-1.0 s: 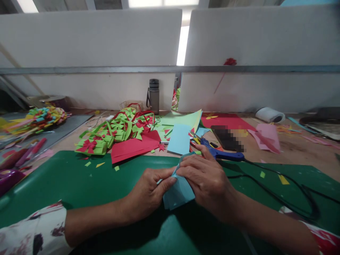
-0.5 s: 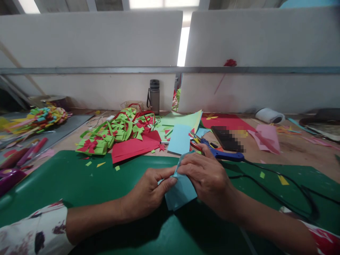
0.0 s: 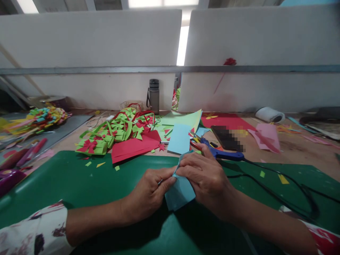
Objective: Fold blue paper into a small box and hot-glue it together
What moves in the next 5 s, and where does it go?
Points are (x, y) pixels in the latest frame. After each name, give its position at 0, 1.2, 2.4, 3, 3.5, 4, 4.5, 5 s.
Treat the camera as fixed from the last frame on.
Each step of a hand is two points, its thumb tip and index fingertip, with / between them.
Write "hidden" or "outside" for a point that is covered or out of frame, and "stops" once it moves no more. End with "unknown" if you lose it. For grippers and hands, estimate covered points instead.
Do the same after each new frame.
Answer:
folded light blue paper box: (180, 190) (179, 188) (179, 191) (182, 198) (182, 200) (181, 203) (180, 202) (179, 195)
left hand: (180, 178)/(191, 177) (178, 180)/(191, 179) (174, 180)/(187, 177) (175, 184)/(190, 179) (175, 185)/(187, 181) (176, 181)/(181, 186) (177, 183)/(181, 189) (177, 181)/(180, 174)
right hand: (183, 170)/(177, 177) (187, 170)/(178, 179) (180, 182)/(181, 182) (185, 175)/(182, 181) (186, 174)/(184, 184) (184, 172)/(185, 180) (186, 170)/(183, 172) (186, 168)/(183, 175)

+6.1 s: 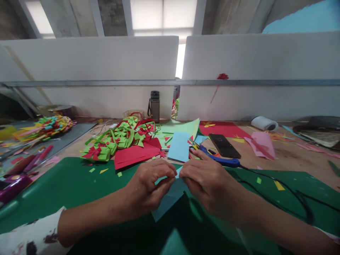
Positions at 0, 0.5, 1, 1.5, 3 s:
folded light blue paper box: (171, 193) (171, 190) (171, 193) (173, 193) (173, 183)
left hand: (173, 178)/(177, 183) (174, 176)/(176, 183) (173, 181)/(179, 182) (171, 177)/(174, 182) (171, 165)/(168, 171)
right hand: (187, 174)/(182, 184) (181, 182)/(179, 180) (181, 177)/(178, 185) (187, 177)/(187, 187) (196, 164)/(192, 165)

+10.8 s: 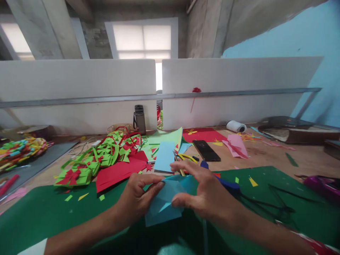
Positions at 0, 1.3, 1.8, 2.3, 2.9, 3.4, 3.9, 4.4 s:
folded light blue paper box: (168, 200) (164, 209) (164, 205) (162, 204) (162, 200) (162, 203) (162, 195) (162, 194)
left hand: (165, 184)/(173, 182) (166, 186)/(170, 189) (164, 184)/(167, 187) (166, 186)/(169, 190) (161, 187)/(168, 190) (164, 189)/(171, 194) (161, 184)/(166, 187) (159, 185)/(168, 187)
right hand: (171, 198)/(170, 168) (168, 184)/(172, 188) (172, 180)/(172, 185) (169, 184)/(170, 190) (173, 184)/(171, 191) (169, 186)/(170, 195) (169, 182)/(169, 191) (171, 181)/(169, 189)

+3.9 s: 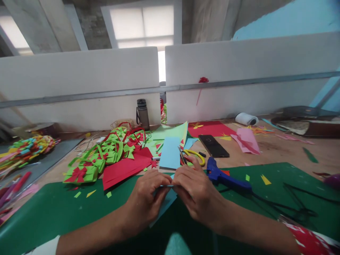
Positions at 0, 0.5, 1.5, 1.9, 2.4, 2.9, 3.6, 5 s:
folded light blue paper box: (169, 198) (168, 196) (157, 175) (172, 187) (172, 196) (169, 207) (171, 211) (171, 212)
left hand: (168, 185)/(173, 189) (165, 186)/(175, 189) (145, 156)/(144, 157) (152, 169)/(155, 167) (155, 182)/(160, 166) (167, 178)/(178, 182) (164, 180)/(172, 185) (168, 184)/(176, 187)
right hand: (176, 184)/(176, 193) (178, 183)/(176, 191) (198, 146)/(187, 143) (181, 168)/(186, 177) (178, 176)/(181, 188) (178, 183)/(185, 196) (184, 200)/(178, 205) (191, 204)/(174, 194)

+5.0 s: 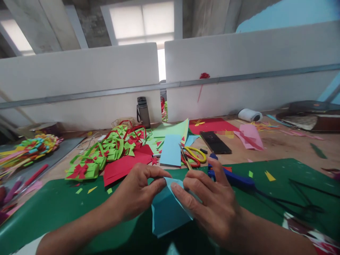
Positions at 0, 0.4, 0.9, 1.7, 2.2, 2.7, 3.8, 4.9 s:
folded light blue paper box: (170, 207) (169, 208) (170, 210) (172, 202) (168, 212) (168, 213) (171, 216) (178, 211)
left hand: (167, 179)/(175, 182) (166, 182)/(175, 183) (172, 180)/(173, 193) (165, 188)/(178, 196) (169, 192)/(181, 205) (167, 194)/(180, 182) (175, 188)/(179, 205) (172, 191)/(181, 203)
right hand: (190, 199)/(173, 189) (188, 197)/(171, 186) (189, 193)/(176, 185) (192, 204)/(175, 194) (191, 204)/(173, 193) (192, 201)/(173, 189) (190, 200)/(179, 190) (180, 212)/(179, 184)

